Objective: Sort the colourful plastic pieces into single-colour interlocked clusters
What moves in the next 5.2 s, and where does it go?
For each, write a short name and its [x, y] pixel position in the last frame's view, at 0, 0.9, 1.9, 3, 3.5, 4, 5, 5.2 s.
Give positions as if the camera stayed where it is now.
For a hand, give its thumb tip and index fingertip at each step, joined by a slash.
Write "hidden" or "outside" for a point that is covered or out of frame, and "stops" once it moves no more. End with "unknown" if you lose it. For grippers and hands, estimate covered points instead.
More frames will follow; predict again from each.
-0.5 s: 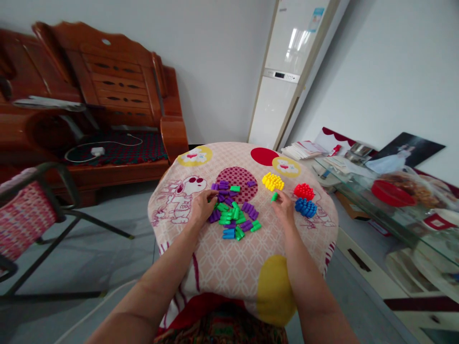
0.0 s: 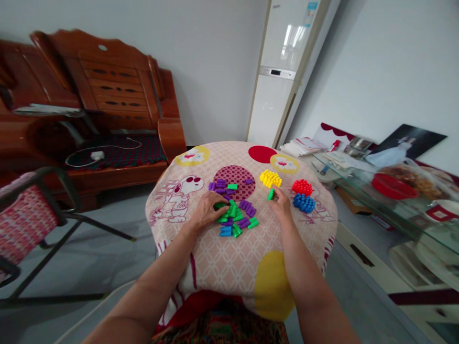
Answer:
green plastic piece: [222, 205] [246, 190] [269, 192] [270, 193] hidden hidden hidden hidden
green plastic piece: hidden hidden hidden [256, 195] [268, 194] stops
green plastic piece: hidden [207, 204] [207, 204] [207, 204] [207, 204] [207, 203] [207, 202] [223, 193]
left hand: [228, 207]/[230, 204] [243, 192]/[242, 189] [267, 200]/[271, 193] [253, 193]/[256, 190] [266, 185]/[266, 186] [239, 187]/[240, 187] [206, 207]/[208, 200] [223, 200]/[223, 190]

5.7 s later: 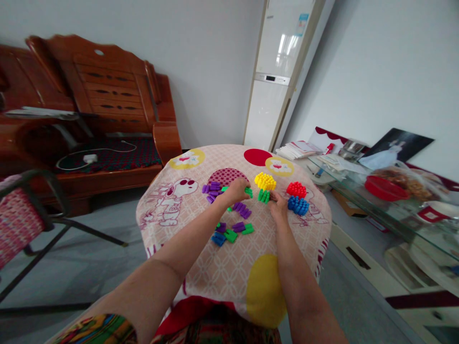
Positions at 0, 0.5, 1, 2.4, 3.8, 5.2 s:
green plastic piece: [249, 192] [259, 193] [257, 193] hidden hidden hidden
green plastic piece: [225, 189] [225, 189] hidden [265, 202] hidden hidden
green plastic piece: [248, 229] [248, 229] [248, 229] [248, 229] [252, 205] hidden
left hand: [247, 197]/[250, 190] [256, 198]/[260, 192] [235, 185]/[238, 180] [261, 201]/[264, 202] [251, 215]/[255, 201] [244, 193]/[252, 186]

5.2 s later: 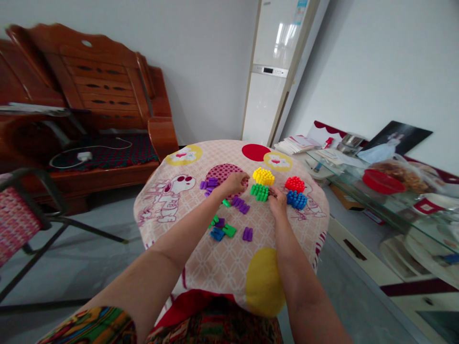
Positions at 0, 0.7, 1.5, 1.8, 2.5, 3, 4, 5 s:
green plastic piece: [229, 230] [241, 207] [256, 189] hidden hidden hidden hidden hidden
green plastic piece: [214, 221] [214, 221] hidden hidden [212, 219] [254, 197] hidden hidden
green plastic piece: hidden hidden [213, 203] [213, 203] [213, 203] [213, 203] [215, 206] [254, 196]
left hand: [242, 188]/[250, 181] [239, 211]/[242, 207] [253, 196]/[251, 193] [251, 193]/[253, 188] [209, 223]/[218, 217] [250, 199]/[257, 197] [218, 200]/[219, 196] [248, 196]/[252, 196]

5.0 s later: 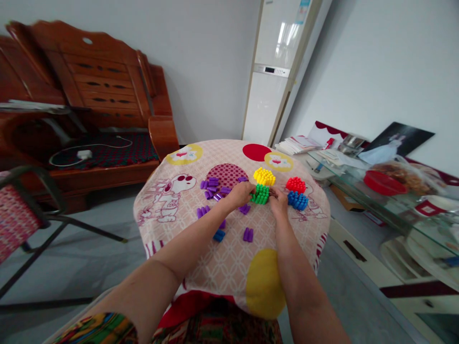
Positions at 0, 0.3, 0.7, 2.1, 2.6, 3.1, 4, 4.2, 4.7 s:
green plastic piece: [225, 202] [225, 202] [225, 202] [251, 190] [251, 191] hidden hidden hidden hidden
blue plastic piece: [219, 235] [219, 235] [219, 235] [219, 235] [219, 235] [219, 235] [216, 235] [248, 216] [315, 206]
left hand: [248, 196]/[253, 196] [249, 198]/[254, 195] [228, 193]/[233, 192] [246, 195]/[250, 186] [216, 175]/[220, 171] [236, 186]/[239, 178] [232, 191]/[236, 187] stops
right hand: [271, 199]/[267, 187] [271, 199]/[267, 187] [271, 199]/[266, 187] [271, 199]/[266, 187] [272, 199]/[268, 188] [272, 199]/[267, 188] [215, 236]/[216, 237] [249, 220]/[245, 216] [315, 205]/[316, 206]

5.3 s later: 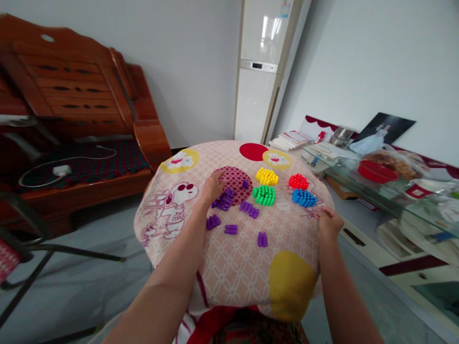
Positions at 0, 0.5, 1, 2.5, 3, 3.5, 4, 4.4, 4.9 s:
purple plastic piece: hidden hidden hidden [240, 224] [266, 225] [278, 221] [291, 221] stops
purple plastic piece: [263, 239] [263, 239] [263, 239] [263, 239] [263, 239] [263, 239] [263, 239] [260, 236] [284, 216]
purple plastic piece: [245, 184] [245, 187] [245, 211] hidden hidden hidden hidden hidden hidden
left hand: [224, 180]/[227, 170] [242, 190]/[244, 189] [243, 213]/[244, 212] unknown
right hand: [319, 209]/[320, 207] [316, 214]/[315, 210] [259, 221]/[257, 209] [275, 226]/[270, 223] [268, 235]/[266, 222] [284, 227]/[282, 220] [291, 223]/[291, 227] [289, 223]/[289, 226] [290, 224]/[289, 225]

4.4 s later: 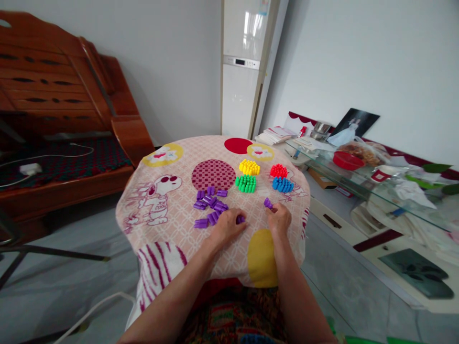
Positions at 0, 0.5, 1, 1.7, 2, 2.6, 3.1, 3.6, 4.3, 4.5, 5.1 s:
purple plastic piece: [240, 219] [262, 201] [262, 200] [263, 201] [263, 201] hidden hidden hidden hidden hidden hidden
purple plastic piece: [221, 206] [221, 206] [221, 206] [225, 202] [258, 206] [263, 206] [263, 207] [263, 207] hidden hidden hidden
purple plastic piece: hidden hidden hidden hidden [215, 204] [215, 204] [227, 201] [239, 197] [260, 197] stops
left hand: [245, 223]/[246, 219] [260, 206]/[263, 200] [261, 207]/[264, 200] [224, 208]/[229, 202] [259, 212]/[260, 207] [263, 214]/[265, 205] [218, 198]/[220, 194] [236, 199]/[235, 197] [255, 200]/[257, 197] stops

